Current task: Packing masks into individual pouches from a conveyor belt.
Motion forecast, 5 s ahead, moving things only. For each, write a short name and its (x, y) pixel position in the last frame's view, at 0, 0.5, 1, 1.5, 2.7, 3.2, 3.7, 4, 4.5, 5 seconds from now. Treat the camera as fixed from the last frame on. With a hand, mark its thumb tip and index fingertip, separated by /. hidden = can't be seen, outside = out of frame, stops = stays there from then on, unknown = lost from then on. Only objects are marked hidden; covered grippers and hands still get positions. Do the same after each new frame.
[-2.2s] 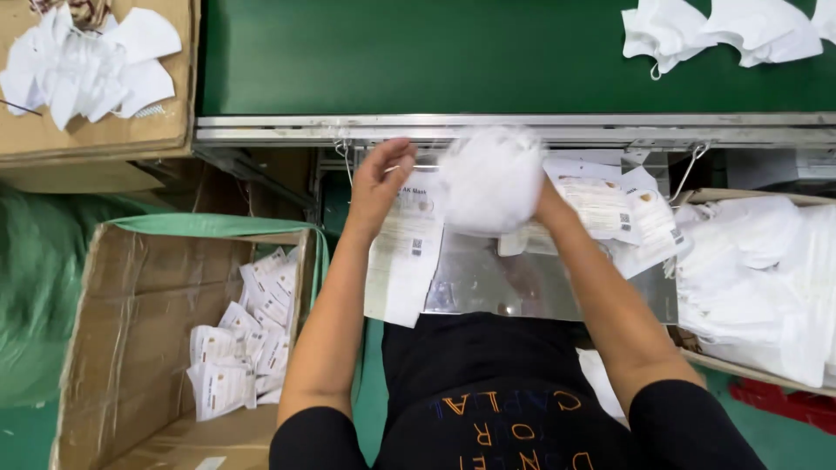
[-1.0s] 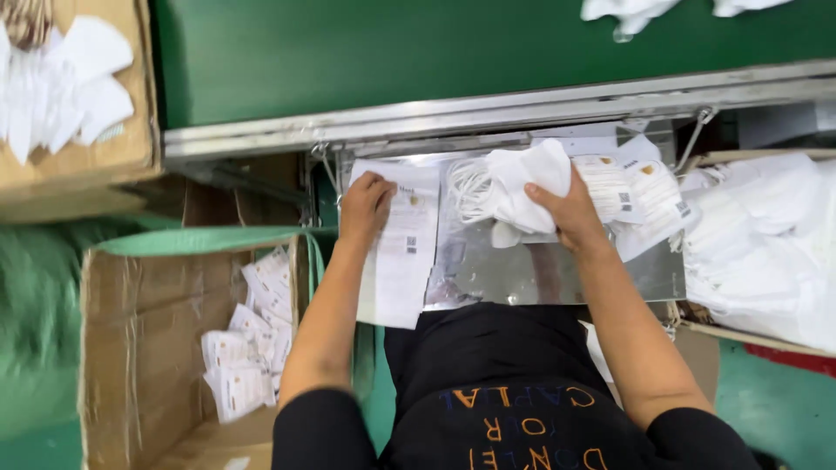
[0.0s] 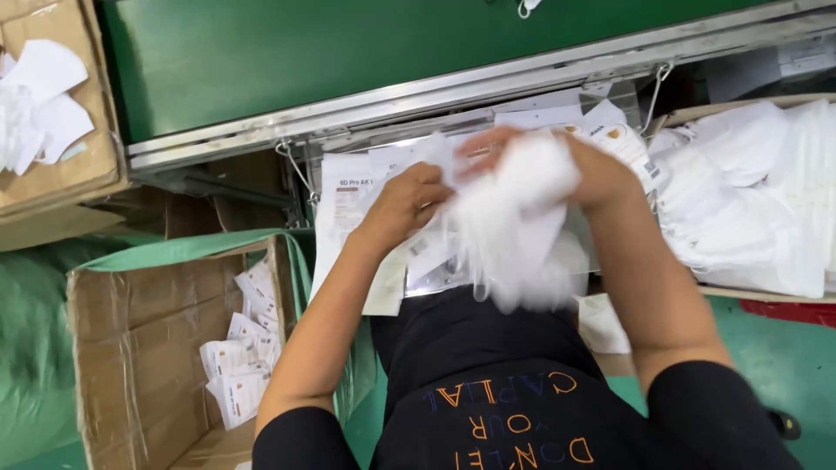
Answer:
stack of white masks: (522, 209) (441, 137) (448, 174) (453, 208) (480, 208) hidden hidden hidden hidden hidden
printed mask pouch: (428, 222) (421, 206) (443, 220) (467, 248) (497, 242) (507, 220) (448, 194) (516, 156) stops
left hand: (440, 197)/(447, 187) (460, 197)/(458, 190) (449, 204)/(412, 149) (463, 229)/(442, 200) (475, 199)/(468, 198) (493, 200)/(491, 195) (409, 156)/(408, 159) (502, 175)/(473, 140) (403, 72)/(400, 62) (326, 5)/(289, 22)
right hand: (486, 177)/(468, 131) (454, 162)/(443, 117) (480, 201)/(456, 170) (477, 225)/(463, 207) (472, 220)/(481, 198) (489, 215)/(495, 200) (542, 208)/(546, 221) (578, 154)/(603, 126) outside outside

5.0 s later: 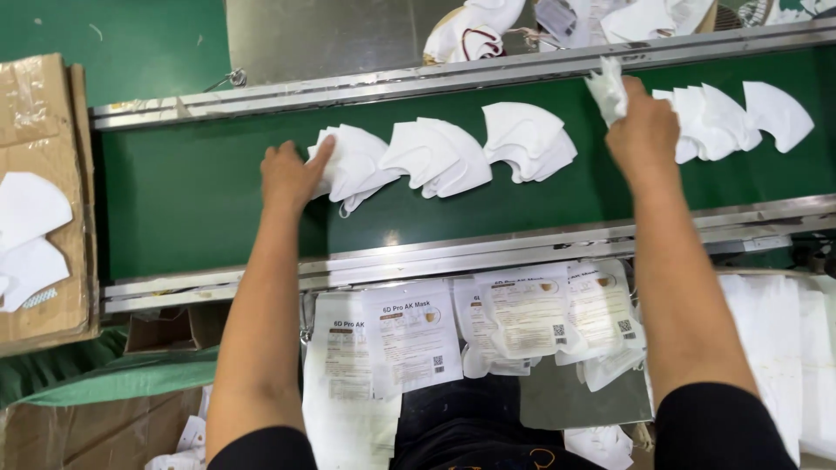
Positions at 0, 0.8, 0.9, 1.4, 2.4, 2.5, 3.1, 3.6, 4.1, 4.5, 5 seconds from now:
printed mask pouch: (411, 336) (411, 336) (411, 336) (411, 336) (411, 336) (411, 336) (411, 336) (398, 331) (393, 370) (414, 391) (391, 348)
stack of white masks: (353, 163) (382, 184) (395, 169) (427, 197) (445, 292) (430, 367) (438, 423) (466, 369) (443, 327) (426, 320) outside
small bunch of white masks: (607, 91) (427, 116) hidden hidden hidden hidden hidden hidden hidden hidden hidden
left hand: (332, 145)/(290, 150) (373, 158)/(359, 156) (388, 152)/(394, 155) (434, 234)/(418, 153) (337, 298)/(335, 283) (368, 372)/(334, 306) (435, 435)/(438, 387) (396, 302)/(385, 292) (398, 368)/(406, 357) (400, 361)/(399, 355) (412, 372)/(412, 367)
right hand: (624, 116)/(617, 85) (432, 170)/(437, 136) (411, 227)/(412, 169) (420, 232)/(428, 133) (433, 282)/(451, 266) (412, 328)/(432, 306) (433, 441)/(438, 380) (483, 375)/(483, 337) (449, 330)/(446, 281) (422, 343)/(417, 303) (506, 431)/(489, 409)

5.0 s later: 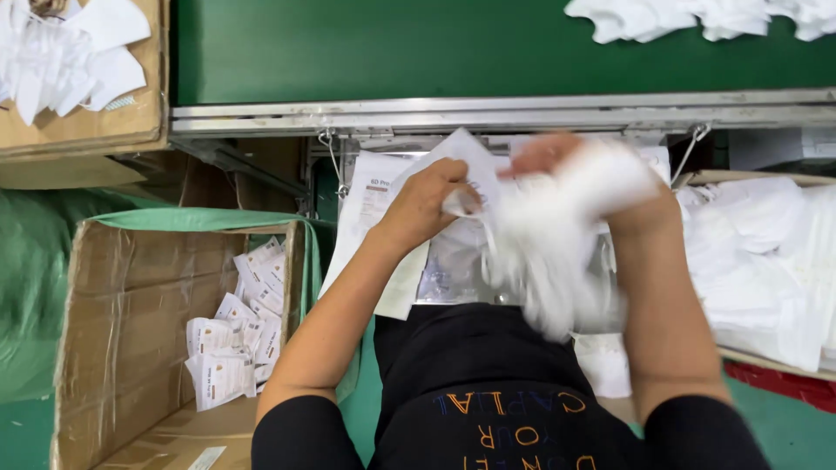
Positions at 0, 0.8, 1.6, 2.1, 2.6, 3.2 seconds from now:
printed mask pouch: (455, 183) (453, 207) (478, 233) (503, 239) (510, 241) (527, 239)
stack of white masks: (568, 222) (498, 140) (509, 195) (506, 209) hidden hidden
left hand: (469, 212)/(471, 204) (506, 215)/(505, 206) (492, 228)/(475, 193) (515, 233)/(497, 206) (490, 214)/(487, 211) (529, 217)/(527, 207)
right hand: (573, 210)/(561, 186) (509, 154)/(511, 123) (530, 232)/(512, 213) (521, 243)/(506, 224) (490, 227)/(492, 213) (524, 235)/(532, 221)

